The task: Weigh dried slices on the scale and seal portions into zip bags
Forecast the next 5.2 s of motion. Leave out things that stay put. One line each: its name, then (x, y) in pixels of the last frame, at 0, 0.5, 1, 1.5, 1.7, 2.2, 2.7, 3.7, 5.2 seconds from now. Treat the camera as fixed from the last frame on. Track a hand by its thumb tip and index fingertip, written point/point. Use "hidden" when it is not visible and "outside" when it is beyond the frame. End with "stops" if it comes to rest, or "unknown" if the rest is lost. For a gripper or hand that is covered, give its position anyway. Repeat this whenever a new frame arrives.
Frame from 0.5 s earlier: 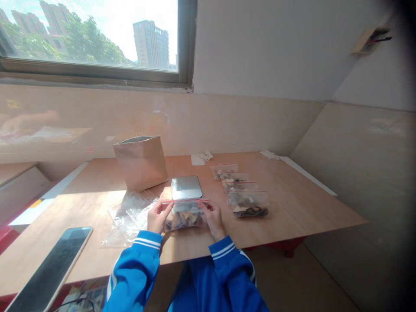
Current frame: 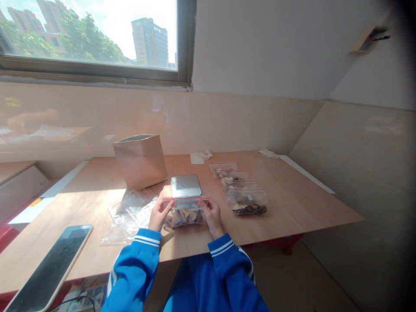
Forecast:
left hand: (174, 202)/(174, 201) (175, 203)/(173, 201) (176, 204)/(177, 203) (178, 205)/(176, 204) (177, 205)/(175, 205) (181, 206)/(180, 205) (181, 206)/(180, 206) unknown
right hand: (200, 200)/(197, 201) (198, 200)/(196, 200) (197, 202)/(195, 203) (194, 204)/(194, 203) (194, 204)/(193, 203) (196, 203)/(195, 202) (194, 205)/(191, 204) (194, 204)/(193, 204) (186, 208)/(185, 209)

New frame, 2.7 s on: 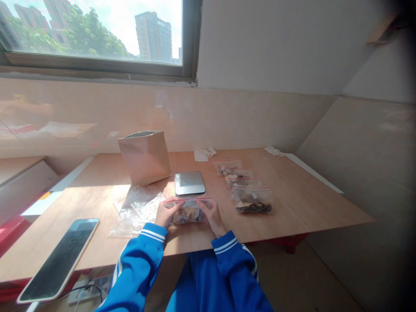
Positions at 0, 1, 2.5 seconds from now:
right hand: (198, 201)/(195, 201) (197, 200)/(196, 200) (190, 204)/(188, 205)

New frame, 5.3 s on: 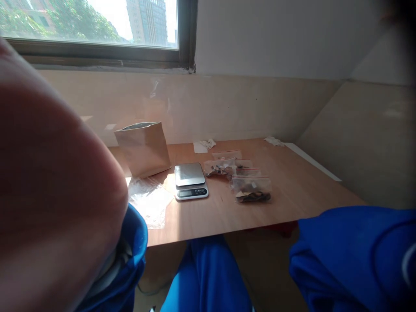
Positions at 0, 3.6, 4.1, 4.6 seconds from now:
brown paper pouch with red label: (144, 150) (161, 182) stops

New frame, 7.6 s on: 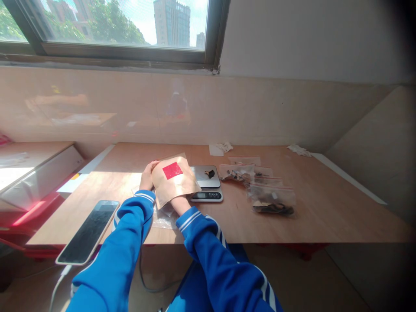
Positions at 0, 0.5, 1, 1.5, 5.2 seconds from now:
small bunch of brown dried slices: hidden hidden hidden (195, 185) (205, 176)

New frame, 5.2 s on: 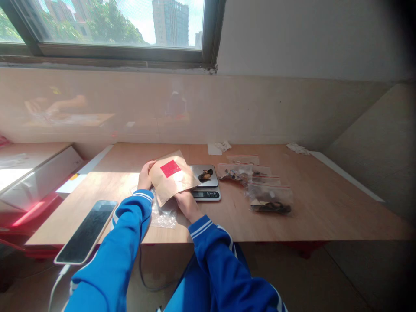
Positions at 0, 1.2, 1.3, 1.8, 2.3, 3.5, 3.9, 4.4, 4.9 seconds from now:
brown paper pouch with red label: (172, 177) (157, 149) (157, 148) (157, 148) (157, 149) (173, 163) (174, 176) (175, 178) (173, 174)
handful of curled dried slices: hidden (198, 179) (199, 180) (207, 181) stops
left hand: (161, 172)/(157, 163) (154, 166)/(151, 163) (154, 166)/(151, 163) (154, 166)/(150, 164) (154, 166)/(150, 164) (159, 172)/(157, 164) stops
right hand: (171, 193)/(167, 191) (198, 179)/(190, 179) (198, 180)/(190, 179) (216, 177)/(214, 172) (215, 187)/(205, 184) (183, 171)/(177, 169) unknown

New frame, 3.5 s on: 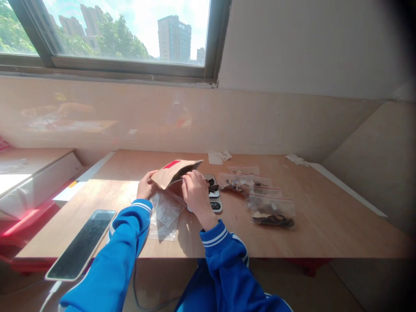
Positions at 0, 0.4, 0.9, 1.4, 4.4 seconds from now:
brown paper pouch with red label: (174, 172) (175, 186) (176, 187) (173, 183) (177, 184)

